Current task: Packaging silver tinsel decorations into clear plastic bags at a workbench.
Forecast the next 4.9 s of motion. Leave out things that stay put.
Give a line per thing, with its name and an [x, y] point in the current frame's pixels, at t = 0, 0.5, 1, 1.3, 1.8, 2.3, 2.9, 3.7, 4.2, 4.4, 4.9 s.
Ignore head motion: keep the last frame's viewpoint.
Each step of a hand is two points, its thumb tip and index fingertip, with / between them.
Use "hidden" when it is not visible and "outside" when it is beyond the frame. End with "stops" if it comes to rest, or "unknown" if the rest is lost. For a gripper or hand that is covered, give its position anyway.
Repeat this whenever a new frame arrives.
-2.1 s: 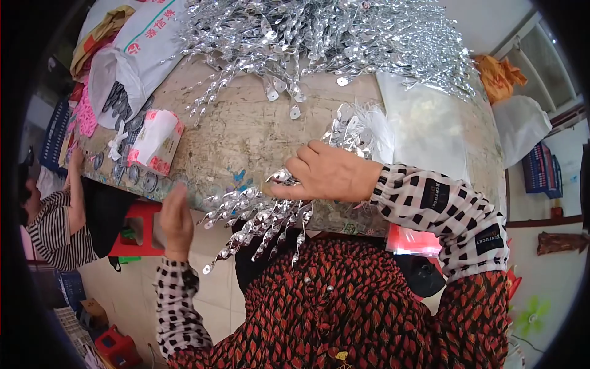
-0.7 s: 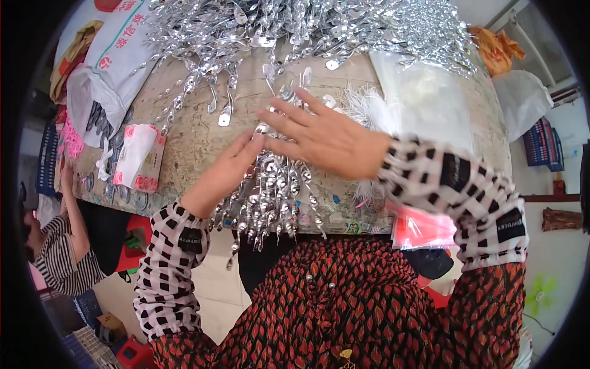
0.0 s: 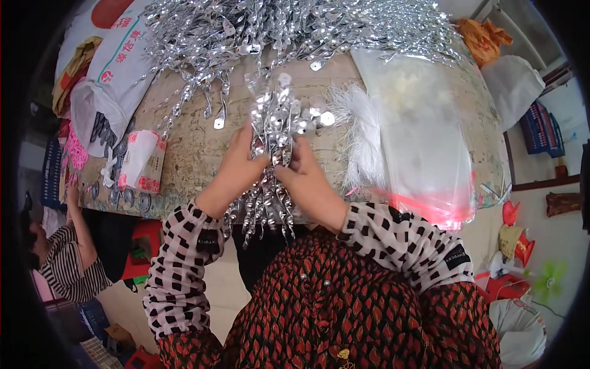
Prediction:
bunch of silver spiral decorations: [272, 157] [275, 156] [264, 160] [255, 157] [236, 150] stops
silver spiral decoration: hidden hidden hidden [221, 88] [213, 100] [191, 113] [188, 85] [147, 145] [139, 137] [104, 134] [177, 110]
silver spiral decoration: hidden hidden hidden hidden hidden hidden hidden [205, 66] [228, 38] [239, 26] [225, 173]
left hand: [266, 154]/[258, 120] [267, 157]/[255, 112] [266, 157]/[243, 119] [229, 132]/[227, 120] [212, 111]/[209, 107] [216, 102]/[215, 103] [158, 108]/[152, 93] [165, 136]/[174, 137] [153, 121]/[163, 121] [132, 120]/[143, 116] [174, 132]/[173, 123]
right hand: [276, 171]/[285, 138] [285, 147]/[297, 116] [293, 162]/[307, 125] [295, 154]/[298, 117] [229, 106]/[230, 104] [207, 106]/[201, 108] [193, 21]/[196, 28] [228, 64]/[237, 62] [260, 34]/[265, 38] [286, 45]/[294, 51] [259, 175]/[252, 171]

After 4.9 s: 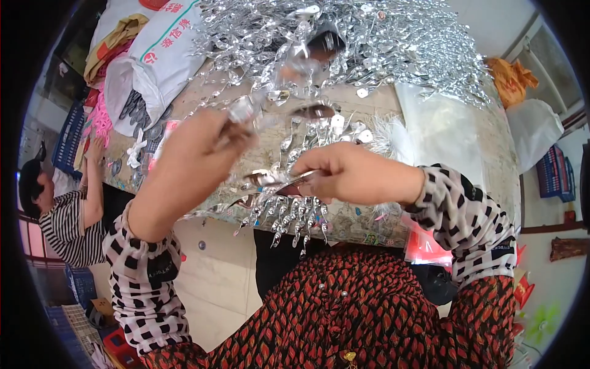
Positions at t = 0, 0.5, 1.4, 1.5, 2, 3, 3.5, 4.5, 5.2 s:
bunch of silver spiral decorations: [300, 152] [300, 152] [300, 152] [300, 152] [307, 173] [300, 177] [311, 172] [308, 158] [308, 158]
silver spiral decoration: [242, 113] [220, 193] [184, 202] [183, 203] [275, 162] hidden hidden hidden hidden
silver spiral decoration: [277, 182] [235, 198] [189, 211] [189, 212] [284, 166] hidden hidden hidden hidden
silver spiral decoration: hidden hidden [280, 78] [289, 77] [323, 167] [326, 177] [334, 184] [418, 196] [327, 199]
left hand: [236, 132]/[234, 124] [241, 226]/[243, 215] [188, 174]/[201, 179] [188, 173]/[201, 178] [304, 147]/[284, 142] [289, 144]/[262, 124] [316, 191]/[289, 144] [408, 167]/[402, 139] [334, 192]/[328, 186]
right hand: [310, 189]/[303, 184] [286, 166]/[270, 153] [335, 68]/[329, 67] [347, 69]/[341, 67] [347, 151]/[339, 141] [338, 153]/[332, 130] [340, 153]/[359, 131] [416, 206]/[427, 182] [410, 241]/[409, 228]

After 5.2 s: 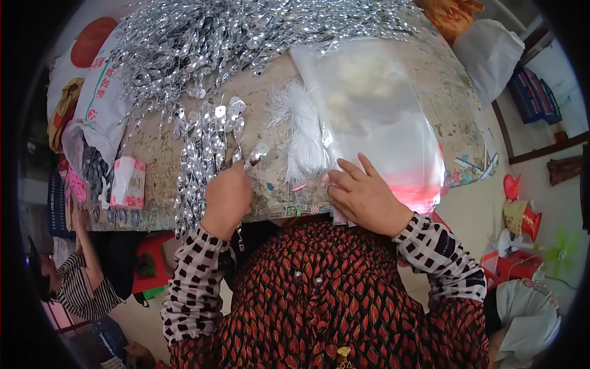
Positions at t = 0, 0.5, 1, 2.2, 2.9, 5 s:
silver spiral decoration: [243, 184] [227, 174] [245, 170] [228, 168] [222, 166] [256, 178]
white string: hidden hidden [278, 145] [270, 154] [272, 157] [264, 160]
left hand: [246, 176]/[244, 172] [225, 168]/[234, 165] [264, 161]/[263, 159] [251, 164]/[249, 167] [243, 166]/[240, 169] [267, 192]/[258, 162]
right hand: [341, 205]/[335, 191] [297, 142]/[292, 136] [288, 148]/[288, 145] [295, 143]/[293, 140] [301, 145]/[300, 141] [277, 171]/[275, 165]

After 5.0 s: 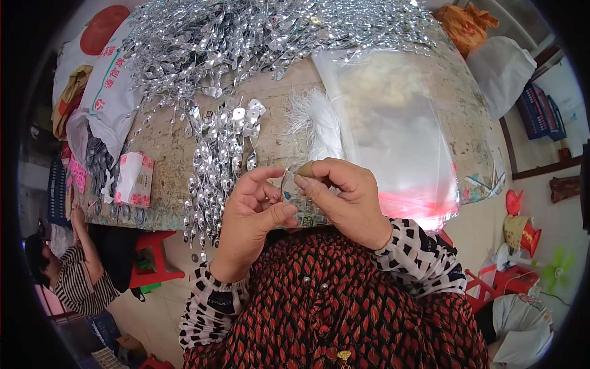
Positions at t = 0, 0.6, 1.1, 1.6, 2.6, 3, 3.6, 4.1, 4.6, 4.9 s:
silver spiral decoration: [281, 189] [292, 186] [285, 193] [261, 207] [279, 190] [259, 183] [235, 187] [230, 185] [236, 196] [238, 192]
white string: [291, 172] [304, 169] [309, 168] hidden hidden hidden [265, 160] [262, 182] [266, 183] [268, 182]
left hand: [292, 204]/[282, 172] [295, 207]/[286, 171] [298, 210]/[295, 173] [276, 193]/[272, 164] [292, 200]/[297, 169] [274, 190]/[276, 158] [247, 201]/[247, 169] [233, 201]/[236, 168] [238, 212]/[242, 179] [240, 210]/[243, 177]
right hand: [304, 184]/[302, 178] [309, 181]/[314, 158] [311, 170]/[311, 164] [319, 155]/[320, 150] [362, 176]/[363, 168] [343, 152]/[342, 146] [285, 169]/[284, 164] [277, 200]/[276, 201] [282, 205]/[283, 206] [282, 205]/[283, 207]

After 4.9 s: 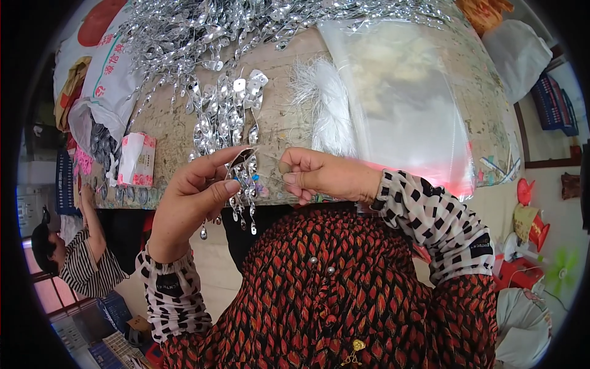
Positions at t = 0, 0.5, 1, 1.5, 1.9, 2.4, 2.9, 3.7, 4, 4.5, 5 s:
silver spiral decoration: [235, 166] [239, 211] [267, 250] [254, 246] hidden hidden hidden [239, 257] [232, 258] [221, 259] [211, 260]
white string: [268, 155] [286, 178] [284, 216] [290, 197] [277, 207] [290, 207] [263, 197] [277, 226] [281, 219] [285, 158] [232, 203]
left hand: [237, 186]/[241, 150] [242, 224]/[250, 194] [254, 245]/[292, 229] [271, 210]/[282, 214] [271, 212]/[276, 209] [272, 215]/[273, 211] [262, 207]/[266, 201] [267, 212]/[270, 211] [274, 218]/[277, 218] [254, 215]/[258, 214] [217, 218]/[228, 233]
right hand: [284, 179]/[286, 182] [298, 156]/[302, 155] [282, 196]/[279, 190] [301, 179]/[301, 174] [292, 211]/[275, 187] [306, 206]/[303, 214] [297, 221]/[282, 212] [283, 202]/[277, 183] [286, 214]/[272, 194] [311, 106]/[316, 85] [238, 163]/[234, 138]

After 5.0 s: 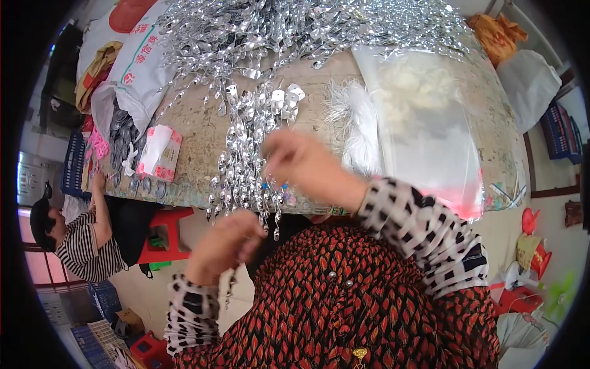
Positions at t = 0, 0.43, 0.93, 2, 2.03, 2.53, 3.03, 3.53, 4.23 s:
bunch of silver spiral decorations: [249, 152] [255, 152] [292, 143] [278, 152] stops
silver spiral decoration: [235, 258] [221, 170] [254, 183] [210, 165] [215, 160] [220, 147] [216, 148] [215, 150] [207, 149]
left hand: [248, 217]/[255, 234] [229, 142]/[229, 145] [278, 129]/[272, 133] [211, 128]/[199, 115] [215, 130]/[203, 115] [230, 143]/[216, 131] [219, 152]/[205, 140] [220, 154]/[207, 140] [211, 149]/[206, 140]
right hand: [275, 168]/[272, 144] [273, 163]/[296, 132] [307, 151]/[316, 131] [272, 154]/[259, 141] [268, 145]/[256, 136] [251, 69]/[248, 64] [256, 61]/[249, 59] [232, 97]/[233, 97] [331, 113]/[321, 103]

